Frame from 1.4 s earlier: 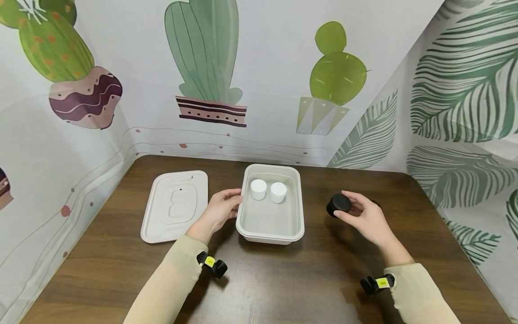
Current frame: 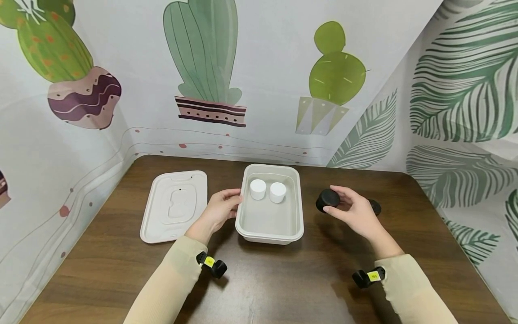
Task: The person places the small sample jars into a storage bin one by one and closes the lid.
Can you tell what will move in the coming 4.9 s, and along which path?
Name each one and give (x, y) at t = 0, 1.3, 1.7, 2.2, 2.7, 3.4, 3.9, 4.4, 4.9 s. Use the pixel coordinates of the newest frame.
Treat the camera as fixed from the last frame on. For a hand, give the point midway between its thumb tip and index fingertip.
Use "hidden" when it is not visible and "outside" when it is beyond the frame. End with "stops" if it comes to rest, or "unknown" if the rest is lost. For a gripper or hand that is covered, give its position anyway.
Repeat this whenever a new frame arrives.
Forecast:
small black jar: (327, 201) (318, 199) (316, 198) (312, 196) (305, 195) (298, 194) (290, 195) (280, 196) (270, 198)
right hand: (330, 198) (320, 196) (317, 195) (313, 194) (307, 193) (299, 192) (290, 193) (280, 195) (270, 197)

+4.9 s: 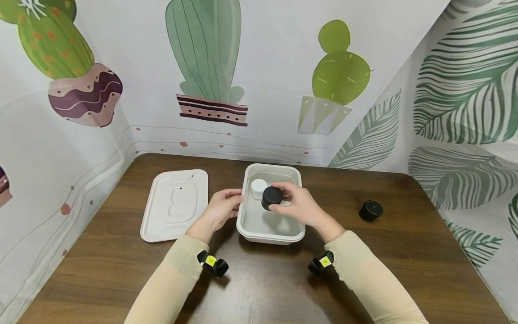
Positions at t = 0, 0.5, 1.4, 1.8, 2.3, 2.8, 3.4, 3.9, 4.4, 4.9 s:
small black jar: (272, 198) (269, 197) (265, 197) (264, 201) (260, 201) (259, 203) stops
right hand: (272, 197) (267, 195) (264, 197) (262, 199) (258, 199) (258, 202) (258, 204) (258, 204) (257, 203) (259, 196)

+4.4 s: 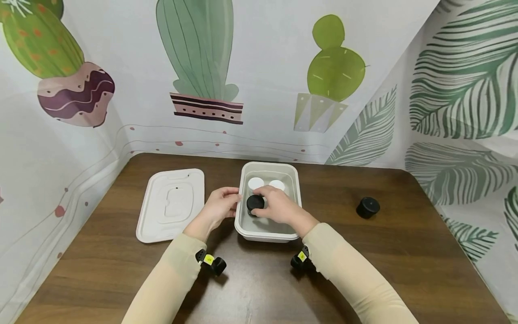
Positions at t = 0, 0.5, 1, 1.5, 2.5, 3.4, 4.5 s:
right hand: (253, 202) (255, 195) (263, 192) (272, 192) (301, 192) (329, 193) (362, 193)

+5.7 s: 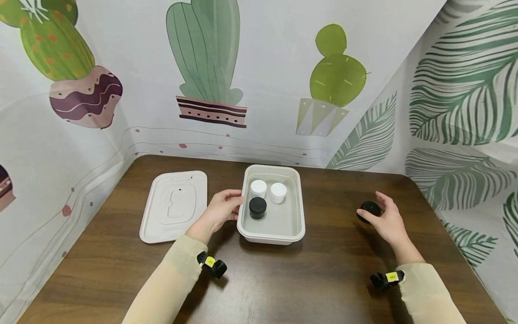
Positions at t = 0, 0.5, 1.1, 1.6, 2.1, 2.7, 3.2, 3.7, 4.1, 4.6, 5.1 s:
small black jar: (369, 212) (369, 212) (367, 210) (363, 207) (357, 205) (352, 203) (347, 202) (340, 201) (335, 200) (325, 198) (318, 195)
right hand: (371, 201) (371, 205) (369, 204) (364, 201) (360, 198) (354, 198) (349, 197) (343, 195) (337, 194) (327, 193) (319, 190)

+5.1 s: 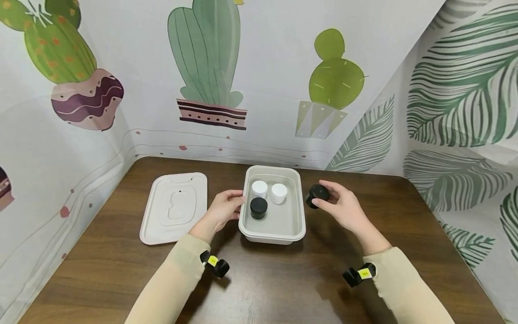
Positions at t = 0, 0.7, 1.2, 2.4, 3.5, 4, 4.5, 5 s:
small black jar: (317, 196) (302, 193) (294, 193) (286, 198) (285, 204) stops
white plastic storage bin: (273, 204) (275, 204) (276, 203) (281, 201) stops
left hand: (247, 197) (249, 195) (250, 194) (256, 192) (257, 191) (256, 190) (250, 189) (235, 187)
right hand: (318, 191) (302, 189) (295, 190) (285, 196) (284, 202) (286, 203) (279, 200) (267, 196)

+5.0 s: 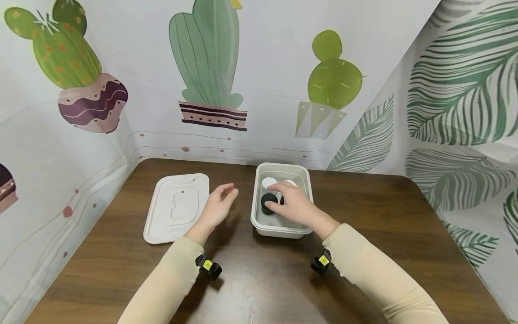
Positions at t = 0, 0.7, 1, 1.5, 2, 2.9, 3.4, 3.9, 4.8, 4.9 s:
left hand: (236, 187) (213, 190) (204, 191) (191, 191) (178, 193) (163, 195) (158, 198) (150, 202) (145, 210) (145, 210)
right hand: (267, 195) (248, 195) (239, 197) (222, 206) (214, 214) (205, 223) (205, 224) (202, 225) (205, 217) (206, 216)

